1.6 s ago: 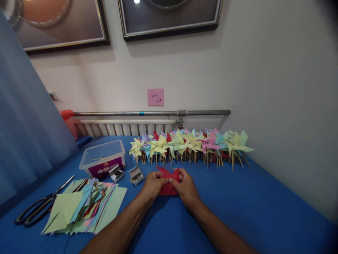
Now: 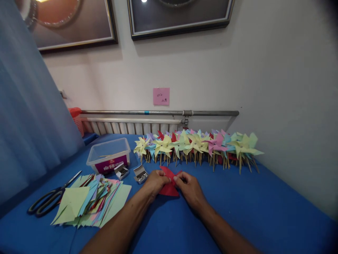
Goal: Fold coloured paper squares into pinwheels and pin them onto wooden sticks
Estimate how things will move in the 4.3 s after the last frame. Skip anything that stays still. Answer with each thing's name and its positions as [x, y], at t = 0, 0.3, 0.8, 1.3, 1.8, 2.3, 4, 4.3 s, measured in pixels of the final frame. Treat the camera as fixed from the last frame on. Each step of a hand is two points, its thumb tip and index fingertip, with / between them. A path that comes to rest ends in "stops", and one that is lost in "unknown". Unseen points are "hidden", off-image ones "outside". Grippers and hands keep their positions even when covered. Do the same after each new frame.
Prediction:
left hand: [172, 181]/[169, 180] [172, 181]/[169, 180] [172, 182]/[169, 181] [172, 181]/[170, 180] [172, 181]/[169, 180] [173, 179]/[169, 178] [176, 182]/[173, 180] [170, 174]/[166, 175]
right hand: [174, 177]/[176, 183] [175, 175]/[178, 182] [174, 175]/[179, 184] [174, 177]/[176, 182] [173, 179]/[176, 184] [174, 176]/[176, 172] [174, 179]/[174, 171] [176, 178]/[177, 163]

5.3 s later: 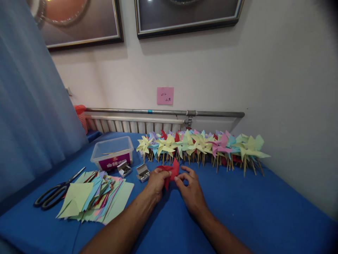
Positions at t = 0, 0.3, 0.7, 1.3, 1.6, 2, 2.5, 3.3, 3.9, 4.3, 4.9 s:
red paper pinwheel: [171, 173] [172, 173] [173, 173] [171, 172] [172, 173] [173, 173] [173, 173] [177, 178] [179, 176] [178, 177] [180, 178]
left hand: [173, 173]/[171, 170] [174, 174]/[168, 173] [174, 174]/[170, 174] [173, 172]/[166, 174] [174, 173]/[171, 173] [174, 174]/[172, 174] [175, 175]/[173, 174] [181, 179]/[176, 180] [177, 175]/[172, 178] [179, 177]/[171, 180] [173, 177]/[171, 178]

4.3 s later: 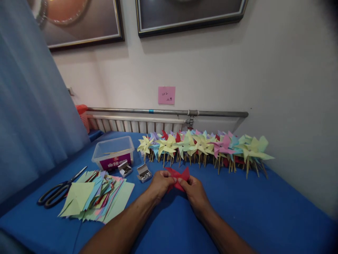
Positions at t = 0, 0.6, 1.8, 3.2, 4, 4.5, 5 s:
left hand: [179, 179]/[172, 181] [173, 178]/[171, 179] [149, 170]/[147, 174] [147, 173]/[146, 178] [152, 171]/[153, 175] [160, 187]/[164, 190] [163, 189]/[163, 191]

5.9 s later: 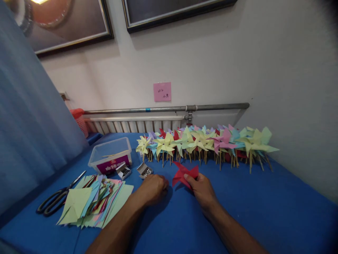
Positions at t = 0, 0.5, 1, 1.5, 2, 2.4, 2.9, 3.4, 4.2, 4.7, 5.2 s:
red paper pinwheel: [184, 175] [186, 174] [188, 173] [188, 172] [183, 176] [180, 178] [179, 178] [178, 179] [177, 181] [179, 178] [177, 181]
silver thumbtack: [171, 193] [175, 194] [174, 188] [173, 182] [172, 176] [173, 177] [174, 179] stops
left hand: [164, 190]/[165, 193] [163, 186]/[167, 188] [172, 194]/[175, 198] [174, 191]/[172, 195] [171, 174]/[171, 177] [175, 179]/[176, 181] [175, 178]/[174, 182] [173, 178]/[173, 182] [173, 179]/[173, 182] [172, 176]/[171, 178] [177, 181]/[169, 179]
right hand: [183, 173]/[184, 176] [184, 172]/[184, 175] [186, 170]/[187, 173] [187, 171]/[187, 172] [182, 174]/[182, 173] [177, 177]/[177, 176] [176, 177]/[176, 177] [176, 178]/[177, 180] [175, 179]/[176, 181] [176, 176]/[176, 176] [174, 179]/[174, 178]

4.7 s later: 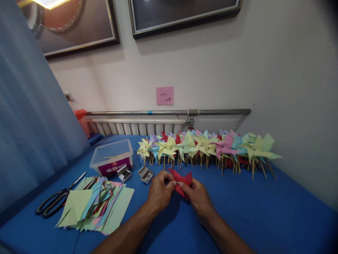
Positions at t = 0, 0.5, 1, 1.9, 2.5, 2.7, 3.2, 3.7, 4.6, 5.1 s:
left hand: [174, 181]/[173, 182] [179, 186]/[171, 184] [179, 186]/[173, 186] [179, 186]/[173, 185] [174, 176]/[169, 184] [178, 181]/[173, 185] [177, 176]/[170, 184] [176, 179]/[172, 185] [120, 159]/[117, 157] unknown

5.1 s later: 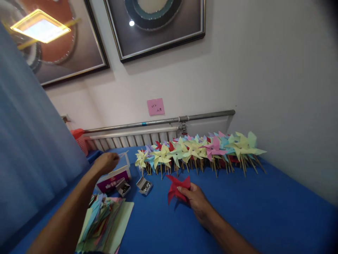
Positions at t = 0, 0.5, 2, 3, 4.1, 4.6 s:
thin wooden stick: hidden [161, 180] [169, 194] stops

